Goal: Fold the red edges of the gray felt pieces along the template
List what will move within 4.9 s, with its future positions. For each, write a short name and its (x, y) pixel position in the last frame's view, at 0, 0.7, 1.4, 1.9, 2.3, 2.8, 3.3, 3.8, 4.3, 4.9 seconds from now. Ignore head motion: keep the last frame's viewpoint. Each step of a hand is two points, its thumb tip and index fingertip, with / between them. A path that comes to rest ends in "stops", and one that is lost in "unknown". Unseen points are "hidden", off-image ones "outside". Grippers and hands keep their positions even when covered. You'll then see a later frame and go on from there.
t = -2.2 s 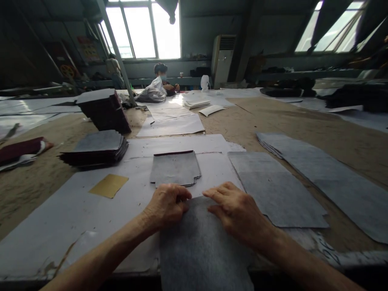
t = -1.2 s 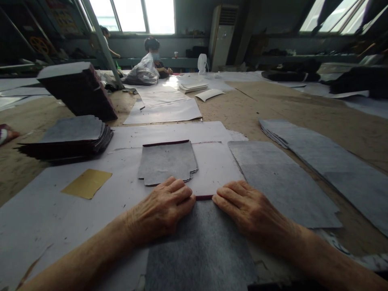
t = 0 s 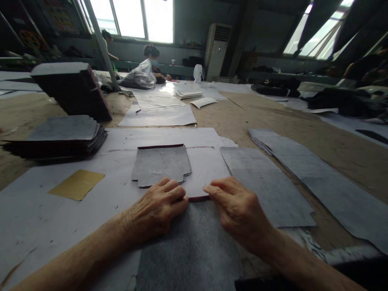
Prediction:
gray felt piece with red edge: (189, 249) (187, 248) (176, 244) (174, 243) (170, 241) (168, 242) (184, 243) (166, 238) (162, 219) (165, 166)
left hand: (179, 204)/(188, 207) (156, 203)/(172, 203) (148, 200)/(163, 202) (148, 207)/(161, 206) (134, 224)/(156, 212) (141, 241)/(156, 224) (137, 245)/(157, 226) (137, 226)/(146, 228) (116, 195)/(120, 193) (145, 145)/(148, 147)
right hand: (217, 193)/(204, 191) (201, 207)/(185, 199) (179, 209)/(168, 205) (174, 206)/(162, 204) (173, 206)/(156, 201) (173, 207)/(150, 201) (181, 199)/(179, 198) (184, 215)/(186, 226) (205, 191)/(210, 198) (184, 143)/(184, 145)

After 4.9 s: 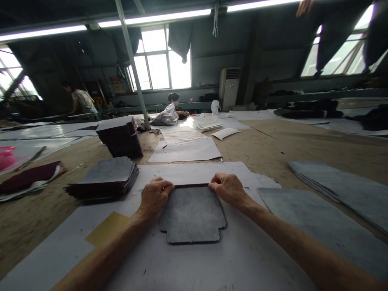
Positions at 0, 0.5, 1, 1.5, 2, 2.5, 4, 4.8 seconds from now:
gray felt piece with red edge: (321, 226) (321, 226) (321, 226) (331, 248) (344, 251) (341, 242) outside outside
left hand: (172, 186)/(174, 187) (172, 188)/(173, 188) (168, 184)/(168, 175) (282, 288)/(296, 280) outside/(341, 281) (324, 276)/(320, 259) (269, 221)/(265, 230) (201, 285)/(210, 277)
right hand: (211, 184)/(212, 186) (211, 181)/(215, 180) (344, 279)/(335, 265) (350, 284)/outside (374, 277)/outside (369, 264)/outside outside outside

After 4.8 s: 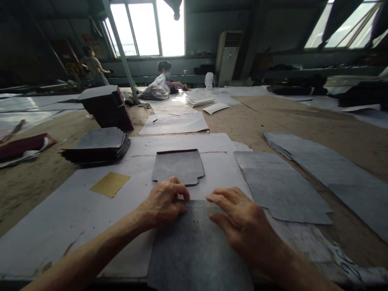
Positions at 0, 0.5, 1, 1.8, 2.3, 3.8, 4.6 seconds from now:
gray felt piece with red edge: (197, 247) (195, 245) (197, 244) (198, 241) (200, 241) (188, 239) (180, 232)
left hand: (181, 208)/(188, 204) (185, 203)/(196, 185) (195, 202)/(206, 204) (194, 206)/(206, 209) (194, 205)/(208, 207) (173, 205)/(188, 207) (166, 204)/(177, 203)
right hand: (214, 215)/(203, 206) (219, 205)/(212, 203) (223, 209)/(214, 206) (232, 212)/(220, 209) (238, 212)/(222, 205) (203, 208)/(193, 206) (190, 208)/(180, 204)

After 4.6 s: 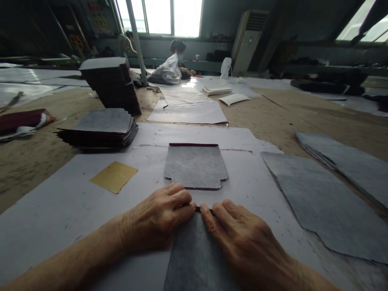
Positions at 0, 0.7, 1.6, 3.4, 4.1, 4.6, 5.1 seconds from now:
gray felt piece with red edge: (207, 259) (208, 254) (220, 265) (211, 219) (199, 166) stops
left hand: (185, 214)/(199, 214) (179, 256)/(195, 246) (180, 271)/(196, 255) unknown
right hand: (218, 224)/(201, 213) (209, 217)/(186, 204) (220, 208)/(204, 201) (258, 201)/(259, 209) (217, 146)/(214, 147) (243, 142)/(240, 141) (324, 223)/(325, 216)

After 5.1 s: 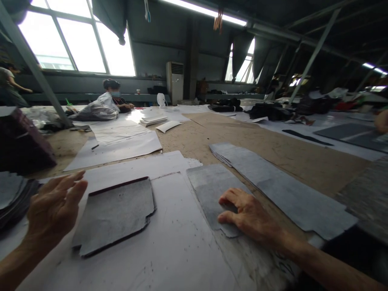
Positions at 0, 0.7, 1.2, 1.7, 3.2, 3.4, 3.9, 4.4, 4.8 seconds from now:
gray felt piece with red edge: (219, 194) (226, 194) hidden hidden outside outside outside outside outside
left hand: (81, 182)/(84, 174) (208, 214)/(212, 205) (211, 216)/(209, 201) (182, 195)/(189, 206) (119, 277)/(139, 268) (121, 281)/(141, 267) (107, 268)/(125, 241) (161, 248)/(175, 240) (159, 259)/(185, 241)
right hand: (223, 215)/(223, 208) (223, 197)/(227, 205) unknown

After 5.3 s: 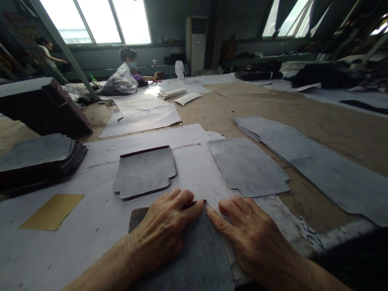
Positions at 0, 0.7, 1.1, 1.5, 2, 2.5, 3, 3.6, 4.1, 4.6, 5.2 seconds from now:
gray felt piece with red edge: (185, 257) (184, 258) (173, 255) (165, 254) (158, 258) (149, 254) (147, 250) (146, 260) (139, 256) (135, 234) (151, 173)
left hand: (183, 220)/(207, 206) (178, 210)/(195, 197) (147, 209)/(165, 206) (140, 211)/(158, 206) (133, 220)/(150, 212) (120, 220)/(138, 214) (110, 262)/(130, 239) (114, 270)/(131, 247) (108, 248)/(121, 223) unknown
right hand: (231, 223)/(208, 211) (221, 212)/(201, 201) (217, 193)/(207, 195) (177, 215)/(165, 214) (172, 215)/(159, 215) (159, 219)/(145, 221) (161, 218)/(134, 213) (161, 214)/(128, 217) (162, 221)/(159, 228) (176, 193)/(179, 204) (160, 144)/(164, 145)

